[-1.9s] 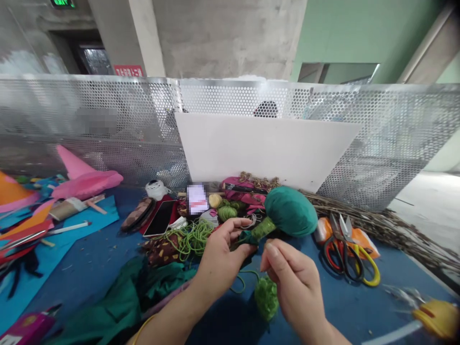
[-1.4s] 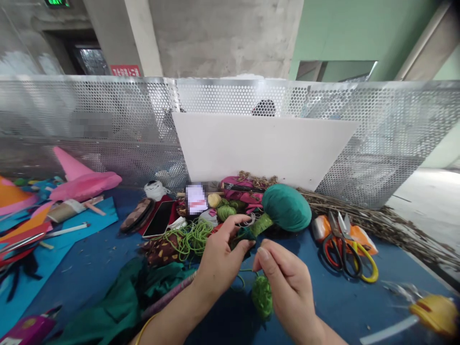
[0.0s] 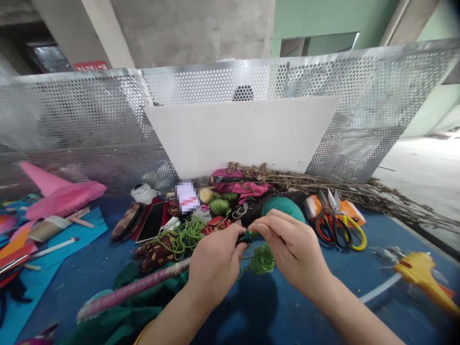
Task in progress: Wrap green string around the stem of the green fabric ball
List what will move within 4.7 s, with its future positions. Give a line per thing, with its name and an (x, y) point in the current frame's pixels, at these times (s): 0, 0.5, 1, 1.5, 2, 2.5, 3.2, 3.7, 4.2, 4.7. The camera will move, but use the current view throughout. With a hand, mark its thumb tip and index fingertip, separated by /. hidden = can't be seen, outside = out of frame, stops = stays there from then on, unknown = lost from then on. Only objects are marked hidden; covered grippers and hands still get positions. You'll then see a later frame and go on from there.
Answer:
green fabric ball on a pink stem: (282, 212) (292, 222) (303, 232) (301, 230) (277, 222) (270, 195) (268, 194) (269, 193) (266, 201) (284, 216)
bundle of green string: (262, 260) (275, 275) (268, 268) (268, 268) (300, 247) (279, 243) (250, 279) (253, 281) (265, 273) (274, 266)
left hand: (239, 244)/(245, 235) (246, 246)/(251, 248) (254, 251)/(256, 256) (254, 250)/(259, 248) (230, 237)/(239, 229) (233, 241)/(229, 228) (240, 235)/(235, 224) (234, 233)/(234, 221) (230, 234)/(233, 224) (236, 249)/(244, 240)
right hand: (260, 224)/(251, 236) (254, 226)/(249, 242) (259, 224)/(255, 239) (256, 223)/(257, 240) (287, 203)/(282, 199) (263, 210)/(257, 217) (263, 229)/(252, 253) (249, 249)/(250, 277) (256, 242)/(253, 258) (258, 224)/(252, 238)

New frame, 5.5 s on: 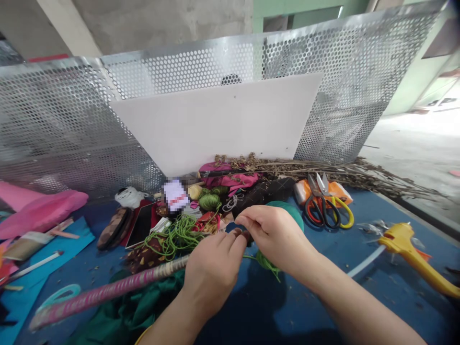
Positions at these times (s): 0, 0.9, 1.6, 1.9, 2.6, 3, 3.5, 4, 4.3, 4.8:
green fabric ball on a pink stem: (286, 216) (260, 195) (253, 190) (256, 190) (259, 200) (273, 216) (285, 218) (261, 203) (272, 221) (261, 196)
bundle of green string: (267, 262) (262, 240) (236, 286) (234, 271) (247, 258) (263, 264) (262, 259) (270, 254) (299, 220) (278, 239)
left hand: (240, 244)/(245, 245) (220, 239)/(219, 223) (221, 234)/(219, 219) (223, 232)/(218, 218) (222, 235)/(228, 226) (230, 242)/(236, 241) (240, 243)/(246, 241) (220, 234)/(232, 225) (222, 242)/(231, 231) (222, 239)/(221, 224)
right hand: (242, 219)/(243, 235) (238, 225)/(230, 215) (238, 230)/(236, 260) (236, 234)/(242, 264) (236, 222)/(240, 243) (239, 214)/(236, 230) (241, 214)/(241, 229) (250, 226)/(253, 235) (273, 194)/(280, 203) unknown

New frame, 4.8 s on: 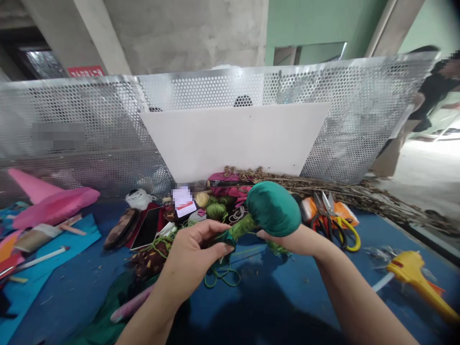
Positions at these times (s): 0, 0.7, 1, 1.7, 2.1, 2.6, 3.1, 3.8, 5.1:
green fabric ball on a pink stem: (273, 209) (262, 198) (266, 200) (257, 203) (265, 216) (275, 233) (276, 220) (292, 231) (200, 161)
bundle of green string: (289, 252) (250, 283) (248, 271) (254, 269) (262, 269) (273, 275) (273, 271) (270, 271) (215, 274)
left hand: (234, 246)/(233, 232) (231, 239)/(229, 224) (235, 239)/(231, 226) (222, 234)/(228, 223) (228, 245)/(237, 232) (235, 252)/(244, 248) (234, 250)/(240, 238) (245, 251)/(251, 252) (187, 223)/(181, 205)

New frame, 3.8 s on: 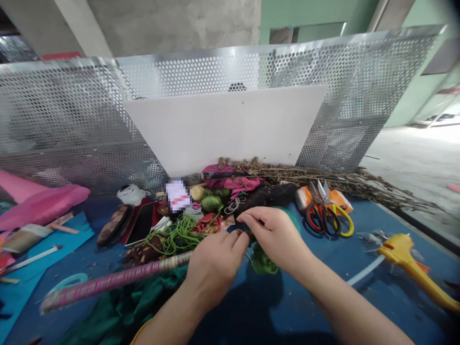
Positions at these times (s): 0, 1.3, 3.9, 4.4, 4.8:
green fabric ball on a pink stem: (286, 220) (187, 152) hidden hidden hidden
bundle of green string: (264, 261) (163, 288) (256, 232) (331, 224) (308, 242)
left hand: (238, 243)/(244, 244) (174, 218)/(168, 200) unknown
right hand: (245, 216)/(239, 231) (253, 222)/(250, 222) (268, 222)/(267, 227) (346, 217)/(344, 222) (295, 224)/(292, 222)

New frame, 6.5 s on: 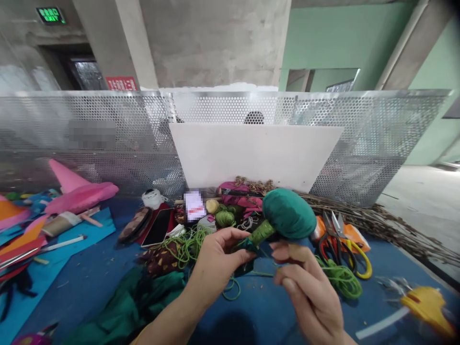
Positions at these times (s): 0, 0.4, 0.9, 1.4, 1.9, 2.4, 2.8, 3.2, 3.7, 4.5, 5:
green fabric ball on a pink stem: (288, 215) (302, 228) (298, 226) (312, 235) (311, 235) (307, 236) (307, 236) (307, 236) (305, 235) (305, 231) (297, 222)
bundle of green string: (341, 279) (334, 273) (340, 271) (343, 274) (339, 272) (342, 269) (342, 271) (340, 270) (341, 270) (345, 269) (340, 268)
left hand: (258, 257)/(253, 242) (263, 265)/(260, 251) (259, 258)/(258, 250) (270, 266)/(266, 257) (257, 254)/(262, 240) (268, 260)/(269, 242) (268, 266)/(279, 267) (265, 253)/(279, 263) (267, 265)/(273, 255) (264, 257)/(264, 248) (258, 249)/(265, 244)
right hand: (284, 278)/(274, 288) (283, 264)/(282, 298) (289, 255)/(286, 282) (281, 247)/(293, 269) (281, 248)/(292, 271) (278, 249)/(288, 272) (277, 249)/(286, 270) (277, 249)/(286, 270) (277, 248)/(287, 270) (281, 241)/(290, 261) (284, 252)/(276, 269)

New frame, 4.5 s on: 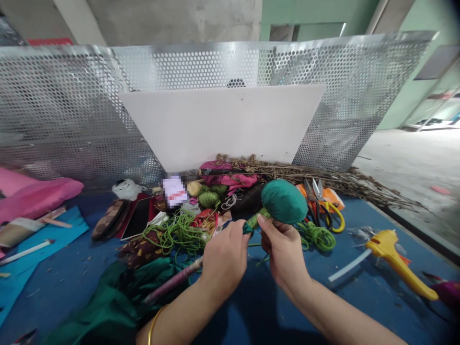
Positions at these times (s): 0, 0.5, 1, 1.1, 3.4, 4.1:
green fabric ball on a pink stem: (283, 202) (276, 194) (284, 215) (287, 213) (284, 204) (285, 203)
left hand: (244, 233)/(245, 224) (237, 227)/(245, 221) (240, 236)/(243, 229) (242, 239)/(245, 233) (234, 239)/(234, 228) (249, 243)/(245, 230)
right hand: (259, 216)/(270, 233) (263, 226)/(255, 243) (262, 250)/(251, 264) (268, 239)/(257, 249) (262, 223)/(258, 216) (270, 233)/(266, 264)

